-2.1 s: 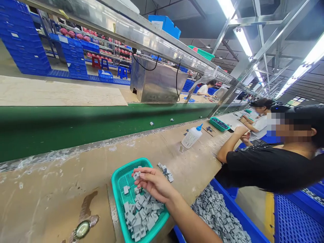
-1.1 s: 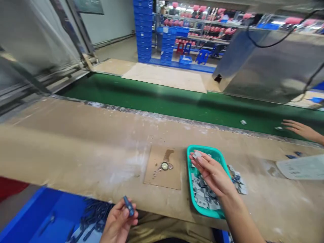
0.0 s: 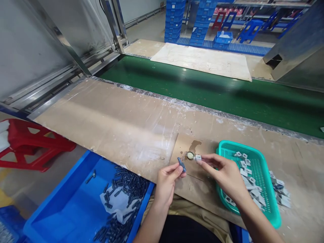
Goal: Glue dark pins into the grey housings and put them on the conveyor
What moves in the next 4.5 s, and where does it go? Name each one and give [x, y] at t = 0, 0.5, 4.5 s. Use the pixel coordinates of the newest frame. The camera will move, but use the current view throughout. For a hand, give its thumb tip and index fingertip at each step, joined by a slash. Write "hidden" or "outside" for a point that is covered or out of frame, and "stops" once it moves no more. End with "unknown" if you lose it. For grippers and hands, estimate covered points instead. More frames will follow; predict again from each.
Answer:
grey plastic housing: [198, 159] [227, 170] outside
dark pin: [182, 165] [202, 167] outside
left hand: [183, 167]/[182, 165] [208, 170]/[205, 167] [131, 181]/[127, 179]
right hand: [199, 161]/[198, 158] [211, 175]/[211, 170] [253, 168]/[248, 163]

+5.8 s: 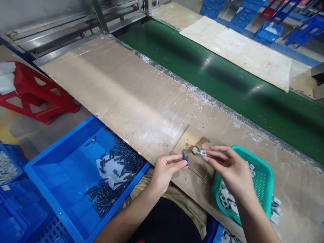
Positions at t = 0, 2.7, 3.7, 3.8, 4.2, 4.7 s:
grey plastic housing: [204, 154] outside stops
dark pin: [186, 158] outside stops
grey plastic housing: hidden hidden [269, 172] [269, 170] [249, 164] [218, 157]
dark pin: hidden hidden hidden hidden [139, 156] [169, 157]
right hand: [205, 157]/[209, 150] [230, 174]/[233, 161] [261, 171]/[251, 164] [262, 172]/[250, 162] [247, 163]/[239, 157] [216, 159]/[210, 155]

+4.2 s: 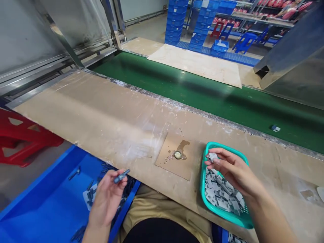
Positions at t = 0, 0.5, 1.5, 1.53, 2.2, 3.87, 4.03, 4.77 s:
grey plastic housing: [213, 157] [188, 158] [173, 157] [174, 157] [171, 179] [286, 121] stops
dark pin: [122, 176] [149, 170] [153, 172] [155, 171] [175, 174] [290, 124] stops
left hand: [115, 177]/[115, 174] [155, 174]/[149, 164] [159, 176]/[155, 165] [161, 176]/[157, 164] [178, 178]/[175, 168] [123, 181]/[121, 174] [121, 178]/[119, 175] [113, 179]/[114, 178]
right hand: [213, 157]/[210, 153] [191, 160]/[188, 158] [179, 159]/[181, 156] [179, 159]/[182, 157] [180, 182]/[182, 178] [256, 115]/[251, 115] [244, 134]/[239, 134] [224, 157]/[221, 155]

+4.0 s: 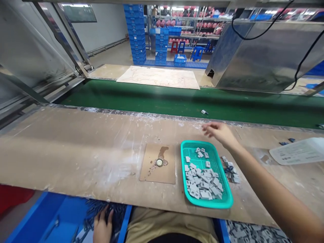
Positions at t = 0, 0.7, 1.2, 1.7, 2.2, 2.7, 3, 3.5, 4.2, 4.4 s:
grey plastic housing: hidden [192, 155] [144, 172] [136, 171] [153, 177] [169, 177] [169, 179] [166, 192] [200, 129] [207, 120]
dark pin: hidden hidden [89, 228] [100, 212] [147, 172] [165, 172] [165, 174] [167, 184] [198, 130] [207, 121]
left hand: [111, 212]/[109, 208] [102, 216]/[103, 214] [91, 226]/[90, 224] [99, 218]/[94, 214] [165, 176]/[161, 167] [178, 178]/[173, 169] [177, 178]/[174, 169] [188, 192]/[178, 172] [97, 214]/[88, 211] [117, 218]/[111, 211]
right hand: [205, 129]/[203, 129] [198, 153]/[196, 152] [168, 165]/[165, 162] [160, 165]/[156, 165] [173, 178]/[174, 172] [180, 178]/[179, 173] [180, 181]/[181, 174] [186, 185]/[179, 168] [203, 122]/[205, 125] [209, 116]/[209, 118]

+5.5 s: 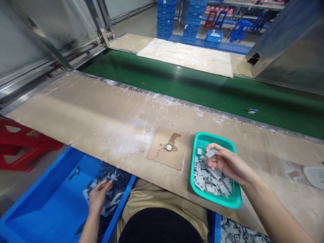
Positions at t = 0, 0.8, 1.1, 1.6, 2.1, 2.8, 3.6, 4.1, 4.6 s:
grey plastic housing: [210, 154] [167, 147] [168, 149] [165, 150] [168, 163] [178, 169] [228, 107] stops
dark pin: [107, 180] [131, 177] [144, 174] [159, 170] [178, 160] [194, 163] [230, 100] hidden hidden
left hand: [111, 181]/[109, 181] [125, 182]/[130, 178] [134, 177]/[139, 178] [146, 174]/[149, 173] [161, 165]/[165, 162] [173, 165]/[175, 164] [117, 179]/[114, 174] [118, 174]/[116, 174] [111, 183]/[114, 182]
right hand: [211, 149]/[207, 149] [167, 148]/[167, 145] [169, 150]/[169, 147] [168, 152]/[168, 149] [171, 167]/[172, 161] [184, 168]/[177, 161] [239, 101]/[242, 105] [219, 150]/[215, 147] [214, 151]/[214, 151]

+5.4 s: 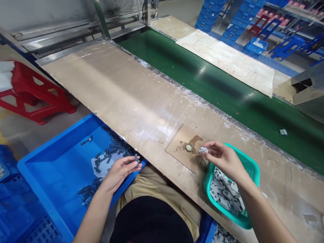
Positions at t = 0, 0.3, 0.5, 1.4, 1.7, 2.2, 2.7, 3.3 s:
grey plastic housing: [203, 151] [195, 145] [191, 146] [199, 159] [200, 166] [213, 151] [268, 130] [286, 139]
dark pin: [136, 158] [138, 162] [139, 161] [187, 158] [193, 162] [208, 149] [264, 130] [282, 137]
left hand: [138, 163]/[138, 159] [140, 165]/[141, 161] [141, 165]/[141, 161] [192, 161]/[188, 157] [202, 171]/[194, 164] [195, 157]/[191, 150] [118, 153]/[117, 149] [125, 162]/[125, 162]
right hand: [201, 152]/[204, 149] [195, 148]/[194, 144] [194, 149]/[192, 144] [201, 163]/[202, 157] [200, 172]/[202, 167] [214, 152]/[215, 148] [269, 130]/[267, 130] [240, 176]/[240, 180]

